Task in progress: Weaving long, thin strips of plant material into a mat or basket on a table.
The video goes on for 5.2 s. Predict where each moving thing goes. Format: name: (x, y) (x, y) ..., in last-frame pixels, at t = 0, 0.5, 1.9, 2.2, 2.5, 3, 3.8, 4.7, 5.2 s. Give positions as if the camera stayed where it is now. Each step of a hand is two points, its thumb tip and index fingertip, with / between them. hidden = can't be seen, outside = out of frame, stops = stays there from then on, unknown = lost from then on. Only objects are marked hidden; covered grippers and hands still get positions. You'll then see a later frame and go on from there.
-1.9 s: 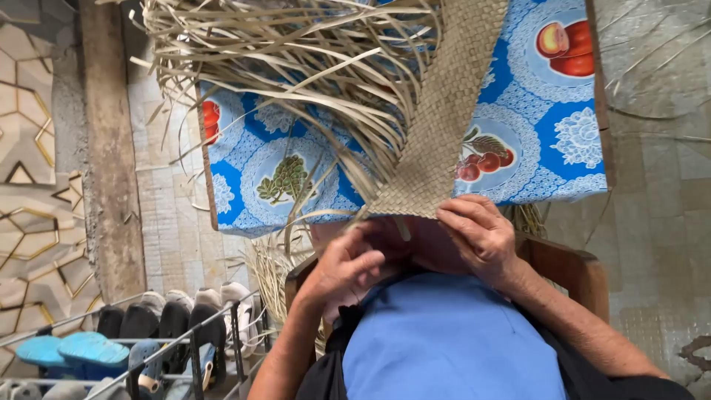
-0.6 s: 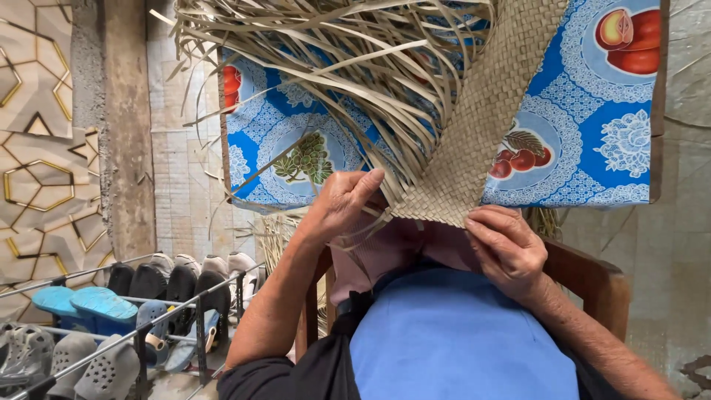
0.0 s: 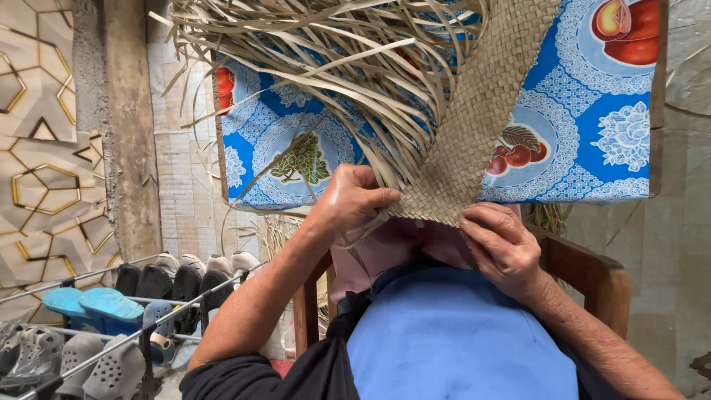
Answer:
woven straw mat with loose strips: (483, 109) (477, 107) (471, 100) (470, 95) (469, 94) (466, 98) (470, 87) (477, 93) (471, 91)
left hand: (396, 196)/(380, 199) (398, 195)/(389, 203) (372, 209)/(377, 199) (372, 208)/(377, 202) (376, 208)/(376, 206) (379, 198)/(370, 193) (365, 199)/(359, 194) (417, 210)/(405, 179) (416, 208)/(402, 178)
right hand: (461, 229)/(458, 223) (411, 185)/(400, 180) (426, 181)/(426, 178) (385, 187)/(424, 180) (384, 186)/(426, 179) (406, 177)/(427, 169) (457, 171)/(461, 165) (461, 196)/(456, 189) (401, 133)/(393, 132)

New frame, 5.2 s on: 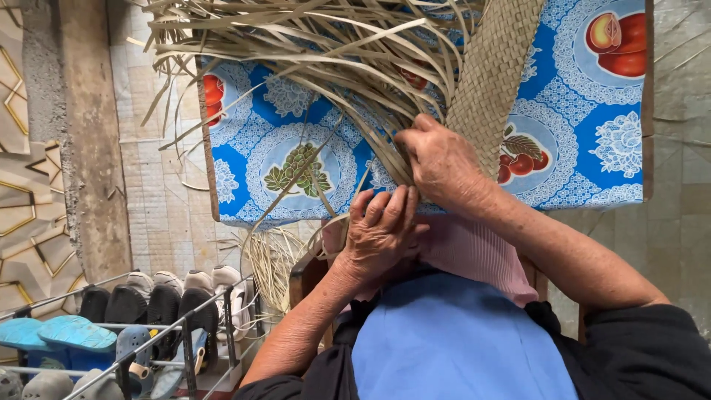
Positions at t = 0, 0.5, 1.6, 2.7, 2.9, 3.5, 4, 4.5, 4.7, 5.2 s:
left hand: (427, 221)/(414, 191) (428, 219)/(412, 190) (425, 217)/(412, 185) (432, 218)/(420, 185) (420, 232)/(418, 185) (434, 217)/(419, 181) (436, 214)/(418, 171) (443, 221)/(430, 173) stops
right hand: (408, 144)/(398, 143) (395, 170)/(401, 162) (435, 197)/(434, 191) (407, 148)/(406, 146) (401, 147)/(407, 142) (439, 186)/(438, 183) (435, 190)/(438, 183) (461, 201)/(455, 200) (468, 163)/(465, 159) (427, 148)/(437, 158)

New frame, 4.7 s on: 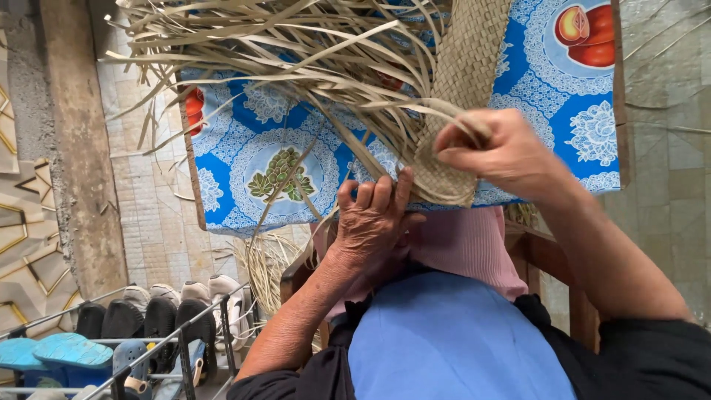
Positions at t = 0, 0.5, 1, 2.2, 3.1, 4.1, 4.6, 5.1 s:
woven straw mat with loose strips: (461, 98) (459, 97) (459, 99) (459, 105) (470, 89) (475, 89) (470, 91) (465, 102)
left hand: (425, 218)/(407, 172) (424, 218)/(406, 173) (414, 236)/(409, 179) (435, 219)/(415, 168) (406, 160)/(401, 161) (451, 169)/(424, 171) (402, 198)/(401, 204) (250, 258)/(243, 244)
right hand: (441, 158)/(438, 155) (405, 146)/(415, 156) (394, 161)/(409, 165) unknown

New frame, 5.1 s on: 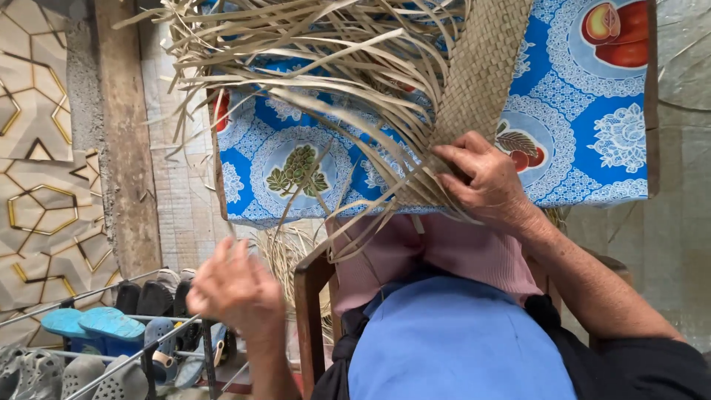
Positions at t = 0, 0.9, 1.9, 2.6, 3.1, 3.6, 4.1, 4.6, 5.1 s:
woven straw mat with loose strips: (473, 102) (470, 97) (458, 108) (450, 114) (453, 116) (447, 123) (451, 127) (454, 125) (458, 127)
left hand: (261, 247)/(255, 234) (386, 187)/(384, 181) (387, 202)/(381, 204) (377, 203)/(373, 202) (381, 209)/(379, 208) (370, 218)/(368, 216) (377, 223)/(374, 218) (383, 224)/(379, 222) (396, 231)/(388, 229)
right hand: (436, 173)/(434, 146) (430, 177)/(425, 152) (493, 123)/(521, 76) (420, 185)/(420, 165) (422, 192)/(423, 171) (428, 194)/(425, 177) (433, 201)/(429, 183) (434, 207)/(430, 189) (440, 210)/(436, 194)

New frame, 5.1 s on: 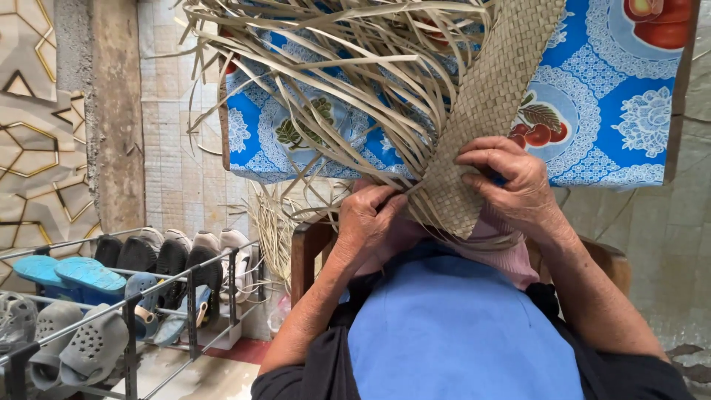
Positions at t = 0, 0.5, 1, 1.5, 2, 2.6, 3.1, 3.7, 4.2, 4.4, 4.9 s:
left hand: (409, 197)/(400, 195) (407, 199)/(407, 197) (394, 203)/(399, 203) (393, 203)/(402, 205) (405, 200)/(403, 197) (408, 202)/(406, 198) (408, 200)/(406, 203) (409, 199)/(412, 202) (417, 200)/(417, 199) (417, 199)/(417, 203) (415, 195)/(417, 191)
right hand: (461, 177)/(460, 159) (457, 175)/(457, 157) (459, 176)/(457, 158) (458, 175)/(456, 158) (458, 176)/(456, 160) (456, 175)/(454, 159) (405, 196)/(400, 187) (423, 245)/(429, 242) (438, 220)/(455, 225) (438, 217)/(450, 214) (430, 214)/(429, 221)

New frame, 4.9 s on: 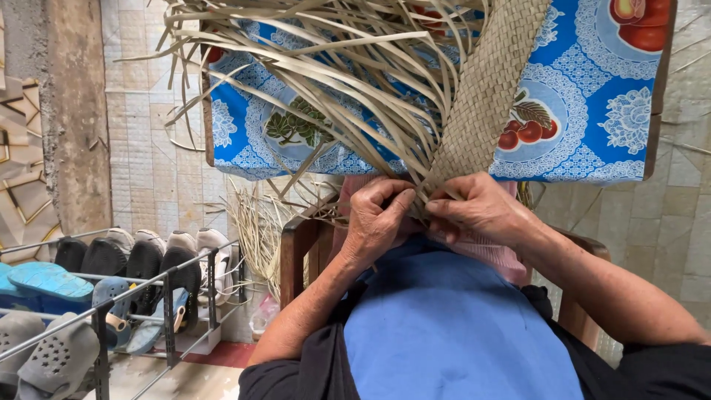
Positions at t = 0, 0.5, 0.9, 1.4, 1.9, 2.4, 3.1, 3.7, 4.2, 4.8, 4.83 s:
left hand: (412, 190)/(413, 186) (411, 190)/(413, 185) (413, 188)/(412, 188) (413, 186)/(415, 191) (420, 188)/(421, 190) (418, 187)/(416, 186) (414, 187)/(416, 180) (414, 183)/(416, 177) (415, 179)/(412, 180) (418, 176)/(416, 170) (415, 176)/(412, 176)
right hand: (427, 209)/(425, 216) (430, 187)/(418, 185) (433, 182)/(419, 165) (426, 208)/(434, 212) (448, 206)/(465, 220) (435, 212)/(434, 209) (430, 179)/(419, 176) (441, 192)/(426, 200) (437, 181)/(432, 176) (412, 165)/(418, 163) (411, 163)/(417, 162)

